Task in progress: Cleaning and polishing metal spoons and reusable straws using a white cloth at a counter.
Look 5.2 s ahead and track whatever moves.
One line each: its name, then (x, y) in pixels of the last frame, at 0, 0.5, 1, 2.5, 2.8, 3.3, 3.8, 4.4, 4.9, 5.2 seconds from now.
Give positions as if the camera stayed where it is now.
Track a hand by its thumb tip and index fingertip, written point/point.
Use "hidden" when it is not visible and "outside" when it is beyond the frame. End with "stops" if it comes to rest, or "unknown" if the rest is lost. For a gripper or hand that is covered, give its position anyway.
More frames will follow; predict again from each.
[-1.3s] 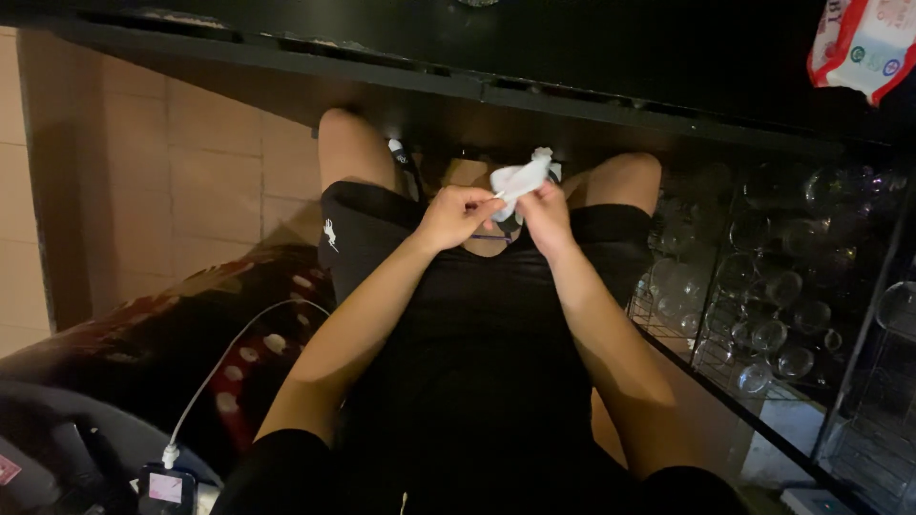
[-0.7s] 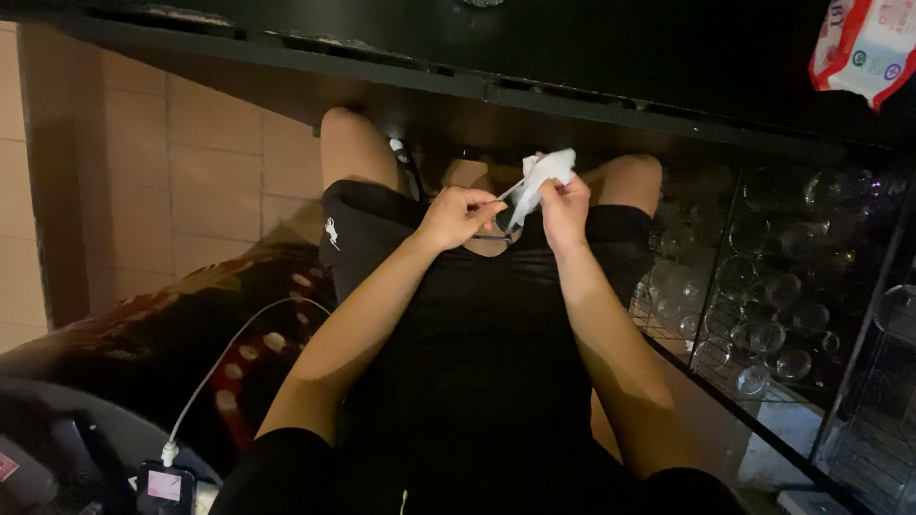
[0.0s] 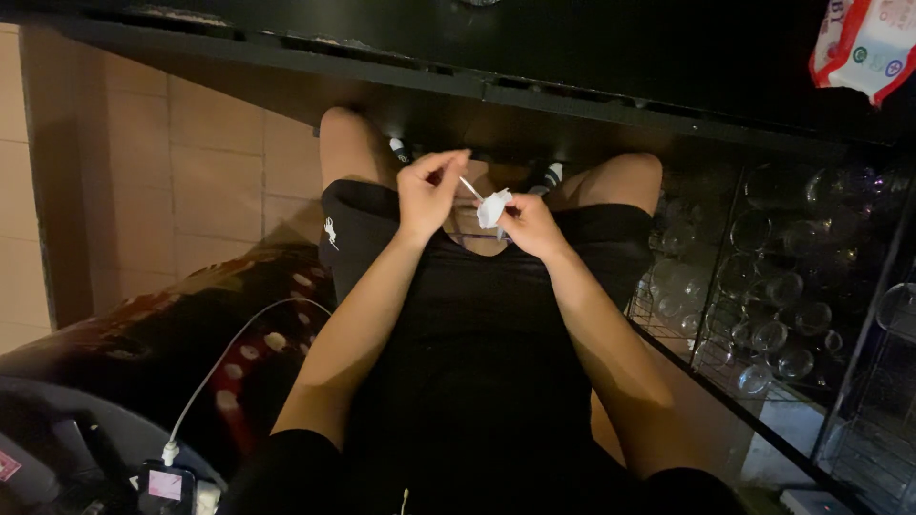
white cloth: (494, 209) (499, 206) (522, 189) (547, 172) (552, 169) (557, 172) (523, 180) (552, 172) (566, 167) (572, 169)
metal spoon with flower-shaped bowl: (479, 197) (504, 186) (524, 176) (520, 185) (519, 186) (521, 184) (516, 187) (520, 187) (522, 184) (515, 148)
left hand: (463, 161)/(467, 153) (484, 175)/(483, 156) (503, 210)/(497, 206) (503, 210)/(499, 210) (503, 212)/(495, 214) (504, 208)/(501, 208) (503, 207)/(499, 207) (506, 213)/(498, 213) (501, 212)/(495, 212) (495, 181)/(501, 187)
right hand: (489, 211)/(481, 208) (506, 203)/(496, 188) (516, 190)/(515, 171) (540, 168)/(546, 146) (545, 166)/(554, 144) (544, 168)/(555, 143) (518, 179)/(533, 144) (544, 165)/(563, 137) (560, 162)/(569, 137) (579, 160)/(570, 142)

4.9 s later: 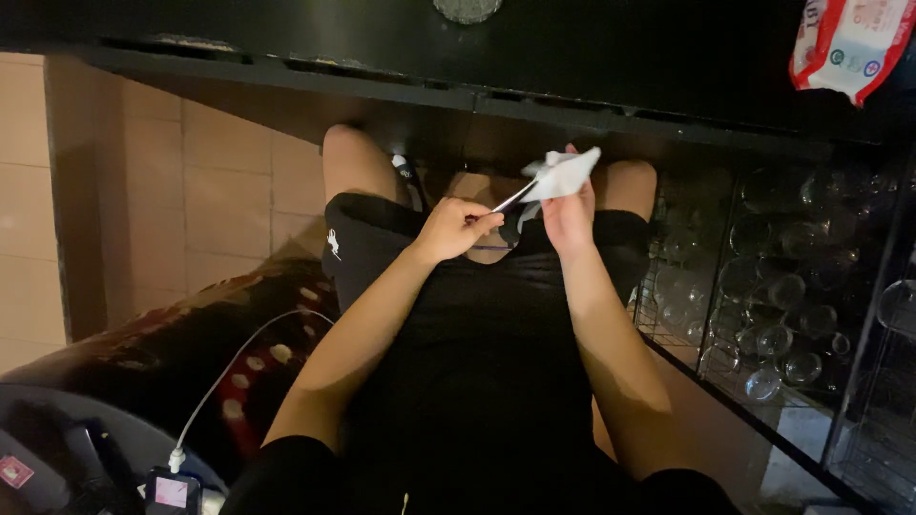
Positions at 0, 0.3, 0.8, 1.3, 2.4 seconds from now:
metal spoon with flower-shaped bowl: (520, 192) (511, 156) (533, 41) (548, 25) (548, 25)
left hand: (499, 219)/(494, 219) (492, 189)/(498, 194) (535, 85)/(525, 84) outside outside
right hand: (557, 170)/(566, 146) (576, 167)/(566, 150) (575, 162)/(551, 147) (594, 154)/(552, 141) (587, 162)/(549, 154)

